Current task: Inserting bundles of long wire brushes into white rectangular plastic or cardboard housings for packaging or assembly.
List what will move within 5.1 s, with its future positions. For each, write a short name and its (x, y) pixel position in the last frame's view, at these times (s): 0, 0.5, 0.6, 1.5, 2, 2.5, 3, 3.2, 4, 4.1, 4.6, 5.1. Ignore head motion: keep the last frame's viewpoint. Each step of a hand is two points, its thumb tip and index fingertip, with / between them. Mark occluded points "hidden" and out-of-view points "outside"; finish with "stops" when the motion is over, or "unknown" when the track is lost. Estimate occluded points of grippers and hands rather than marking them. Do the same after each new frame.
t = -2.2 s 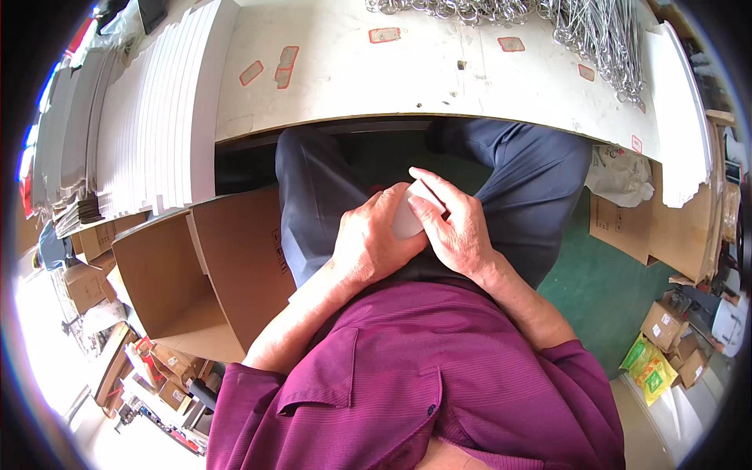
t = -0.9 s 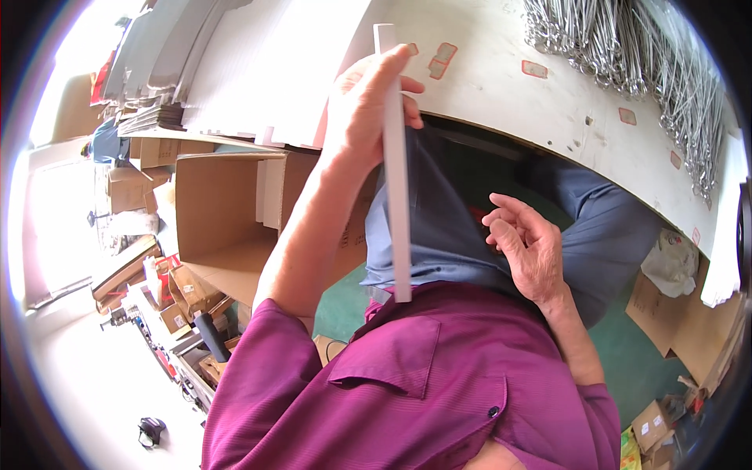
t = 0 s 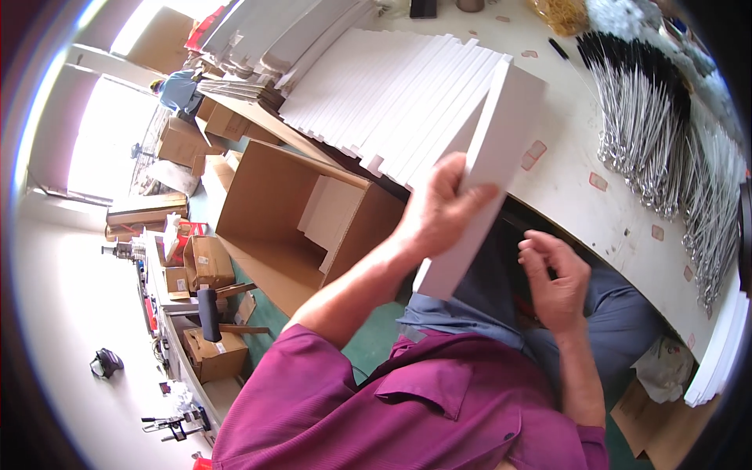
long white cardboard box: (484, 182) (318, 96) (316, 73) (320, 54) (320, 54) (320, 54) (320, 54) (320, 54) (320, 54) (320, 54) (320, 54) hidden
long white cardboard box: hidden hidden hidden hidden hidden (723, 327) (722, 326) (725, 328) (572, 236) (571, 238) (558, 233) (542, 223)
left hand: (492, 187)/(485, 177) (336, 86)/(328, 80) (327, 68)/(320, 59) (294, 64)/(286, 51) (489, 129)/(497, 111) (537, 159)/(540, 148) (540, 157)/(544, 149) (541, 157)/(545, 149) (571, 275)/(618, 248) (571, 278)/(616, 251) (570, 259)/(603, 229) (564, 252)/(591, 227)
right hand: (531, 250)/(534, 233) (595, 225)/(595, 219) (596, 225)/(596, 219) (578, 222)/(580, 221) (623, 258)/(627, 257) (684, 373)/(705, 372) (685, 370)/(704, 375) (689, 373)/(704, 382) (596, 305)/(623, 266) (593, 300)/(619, 261) (611, 292)/(639, 274) (591, 271)/(609, 264)

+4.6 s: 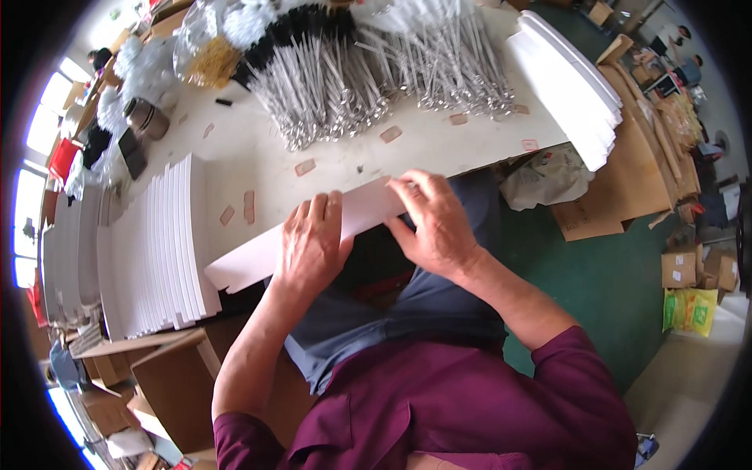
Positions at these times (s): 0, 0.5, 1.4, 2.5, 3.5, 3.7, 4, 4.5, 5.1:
long white cardboard box: (311, 235) (297, 241) (304, 230) (308, 221) (305, 195) (307, 198) (314, 204) (321, 203) (325, 266)
left hand: (345, 236)/(338, 192) (337, 236)/(332, 200) (331, 238)/(332, 197) (327, 234)/(321, 189) (304, 209)/(292, 178) (307, 214)/(293, 184) (324, 234)/(303, 188) (263, 250)/(240, 213) (335, 283)/(323, 259)
right hand: (396, 217)/(399, 180) (370, 223)/(379, 200) (369, 202)/(361, 208) (349, 224)/(342, 183) (338, 204)/(330, 171) (340, 210)/(331, 176) (331, 222)/(317, 182) (371, 207)/(370, 160) (346, 259)/(340, 243)

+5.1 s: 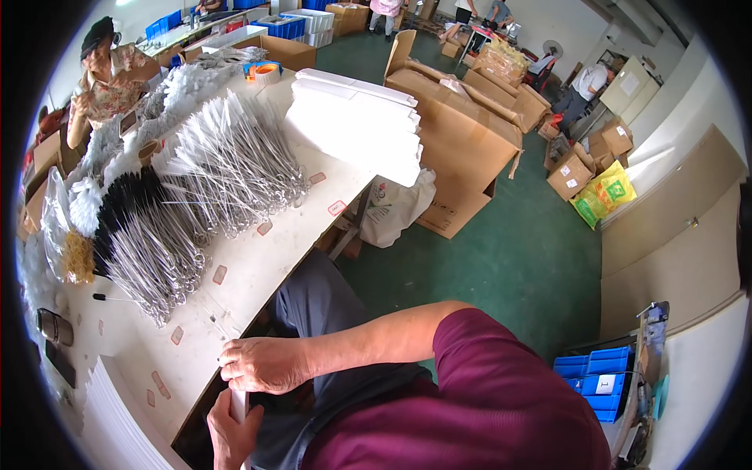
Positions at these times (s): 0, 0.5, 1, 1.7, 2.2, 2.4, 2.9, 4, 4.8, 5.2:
long white cardboard box: (240, 405) (235, 399) (247, 399) (265, 410) (265, 414) (270, 411) (286, 405) (287, 405) (295, 405) (295, 408)
left hand: (257, 414)/(237, 400) (255, 401)/(233, 398) (268, 404)/(239, 392) (282, 402)/(247, 385) (281, 405)/(257, 397) (285, 405)/(261, 396) (300, 395)/(262, 385) (303, 401)/(272, 393) (307, 403)/(277, 394) unknown
right hand: (248, 393)/(237, 382) (252, 372)/(234, 346) (256, 381)/(245, 362) (270, 405)/(284, 403) (269, 399)/(256, 377) (270, 399)/(258, 387) (274, 393)/(275, 390) (277, 391)/(280, 387) (282, 390)/(288, 387) (284, 392)/(287, 386)

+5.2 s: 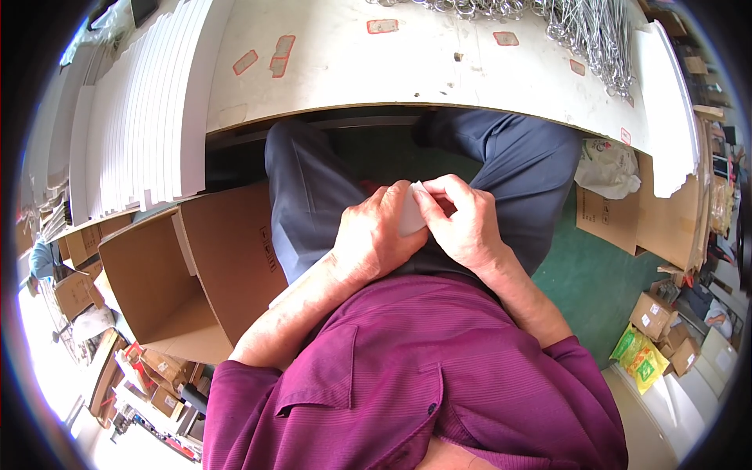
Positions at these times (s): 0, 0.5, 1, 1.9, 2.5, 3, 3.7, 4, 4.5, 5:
right hand: (418, 193)/(428, 191) (424, 188)/(427, 192) (421, 190)/(426, 195) (408, 210)/(411, 173) (429, 197)/(419, 177) (431, 196)/(417, 186) (426, 190)/(411, 187) (417, 198)/(410, 199) (410, 201)/(402, 188) (419, 181)/(408, 185)

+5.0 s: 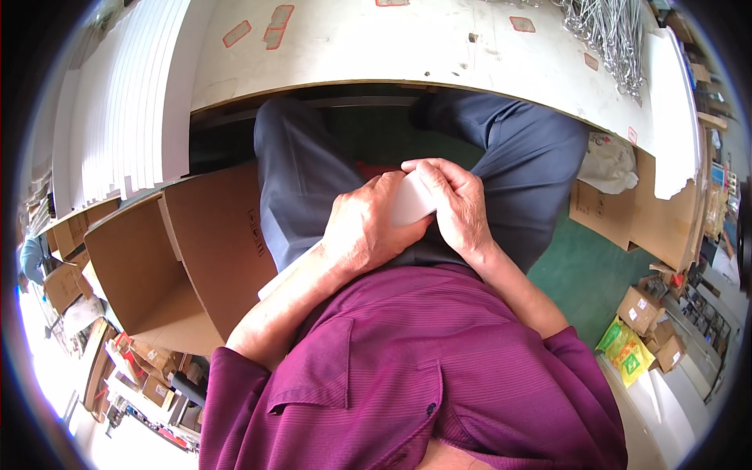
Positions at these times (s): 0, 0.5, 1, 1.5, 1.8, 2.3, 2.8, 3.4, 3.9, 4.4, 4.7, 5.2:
long white cardboard box: (407, 204) (412, 205) (414, 208) (409, 203) (405, 194) (401, 189) (399, 190) (404, 196) (406, 204) (402, 197) (404, 193) (405, 192)
left hand: (421, 216)/(402, 179) (425, 221)/(403, 189) (423, 221)/(406, 190) (420, 216)/(403, 184) (421, 209)/(401, 168) (415, 200)/(394, 163) (416, 200)/(392, 162) (420, 206)/(397, 165) (417, 215)/(402, 175) (413, 207)/(398, 165) (415, 203)/(398, 158) (413, 204)/(402, 155)
right hand: (421, 165)/(408, 169) (436, 151)/(405, 173) (432, 147)/(404, 172) (429, 143)/(401, 169) (437, 169)/(411, 152) (431, 188)/(427, 163) (429, 183)/(421, 161) (431, 176)/(422, 175) (427, 173)/(423, 177) (421, 175)/(416, 158) (414, 187)/(418, 148) (407, 191)/(417, 143)

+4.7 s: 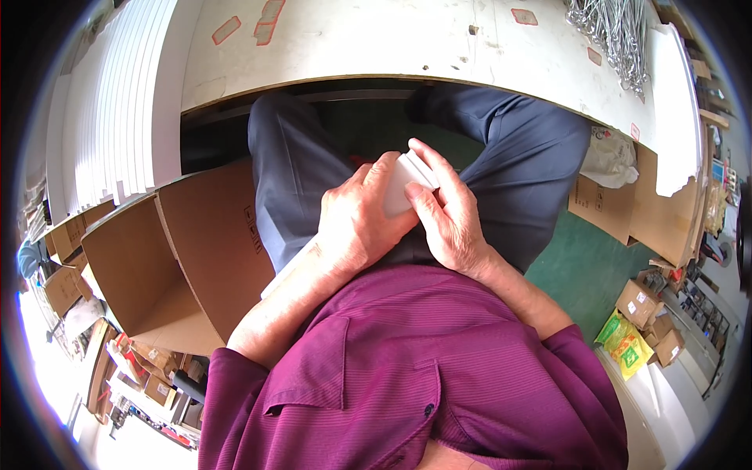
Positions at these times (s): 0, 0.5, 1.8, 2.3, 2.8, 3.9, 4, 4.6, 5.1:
left hand: (412, 200)/(394, 154) (410, 201)/(398, 151) (402, 197)/(391, 149) (403, 198)/(387, 153) (397, 198)/(386, 150) (408, 202)/(394, 158) stops
right hand: (411, 185)/(414, 143) (404, 188)/(414, 138) (402, 191)/(410, 148) (392, 197)/(404, 146) (390, 198)/(401, 150) (397, 188)/(401, 153) stops

